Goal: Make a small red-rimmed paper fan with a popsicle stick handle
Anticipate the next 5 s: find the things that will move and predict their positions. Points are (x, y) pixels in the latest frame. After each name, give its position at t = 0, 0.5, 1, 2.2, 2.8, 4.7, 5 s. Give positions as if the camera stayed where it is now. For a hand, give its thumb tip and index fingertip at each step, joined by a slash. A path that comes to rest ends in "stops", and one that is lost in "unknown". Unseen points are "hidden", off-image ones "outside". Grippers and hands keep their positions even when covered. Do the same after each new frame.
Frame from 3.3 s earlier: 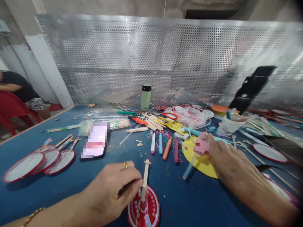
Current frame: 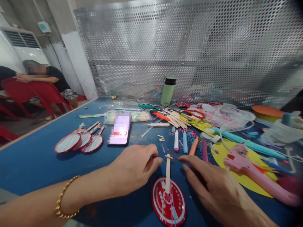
red-rimmed round fan with popsicle stick handle: (168, 199) (167, 199) (165, 199) (179, 183) (182, 170) (174, 196) (174, 196)
left hand: (163, 161)/(155, 166) (157, 210)/(159, 181) (156, 215)/(158, 180) (193, 219)/(181, 167) (187, 199)/(173, 164) (158, 180)/(151, 186) (163, 175)/(151, 184)

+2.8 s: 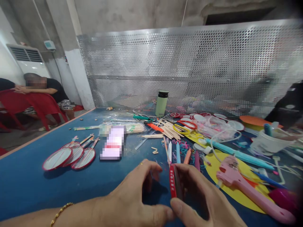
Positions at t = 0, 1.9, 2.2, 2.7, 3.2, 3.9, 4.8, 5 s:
red-rimmed round fan with popsicle stick handle: (173, 184) (165, 216) stops
left hand: (174, 218)/(163, 179) (148, 197)/(141, 204) (153, 191)/(141, 203) (155, 173)/(136, 188) (141, 143)/(139, 168) (161, 226)/(156, 187) outside/(154, 201) outside/(155, 202)

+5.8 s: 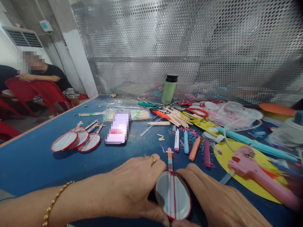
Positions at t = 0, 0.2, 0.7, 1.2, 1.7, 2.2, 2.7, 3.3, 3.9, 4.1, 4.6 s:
red-rimmed round fan with popsicle stick handle: (173, 194) (173, 186) (175, 172) (173, 167) (173, 164) (172, 159) (173, 160) (174, 166) (176, 166) (178, 167) (179, 167)
left hand: outside/(164, 183) (169, 217)/(167, 173) (167, 164)/(169, 165) (164, 165)/(161, 170) (170, 170)/(163, 171) (172, 169)/(162, 168) (170, 169)/(162, 166) (170, 170)/(159, 167) (173, 175)/(162, 170) (175, 176)/(165, 172) (175, 176)/(165, 174)

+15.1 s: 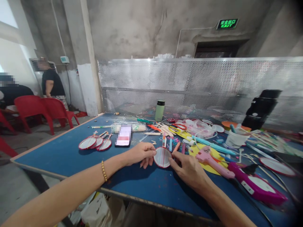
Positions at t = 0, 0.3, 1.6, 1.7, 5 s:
red-rimmed round fan with popsicle stick handle: (163, 157) (163, 158) (161, 157) (161, 157) (78, 137)
left hand: (160, 153)/(155, 157) (159, 154)/(155, 157) (156, 154)/(154, 157) (156, 153)/(153, 157) (75, 135)/(76, 137)

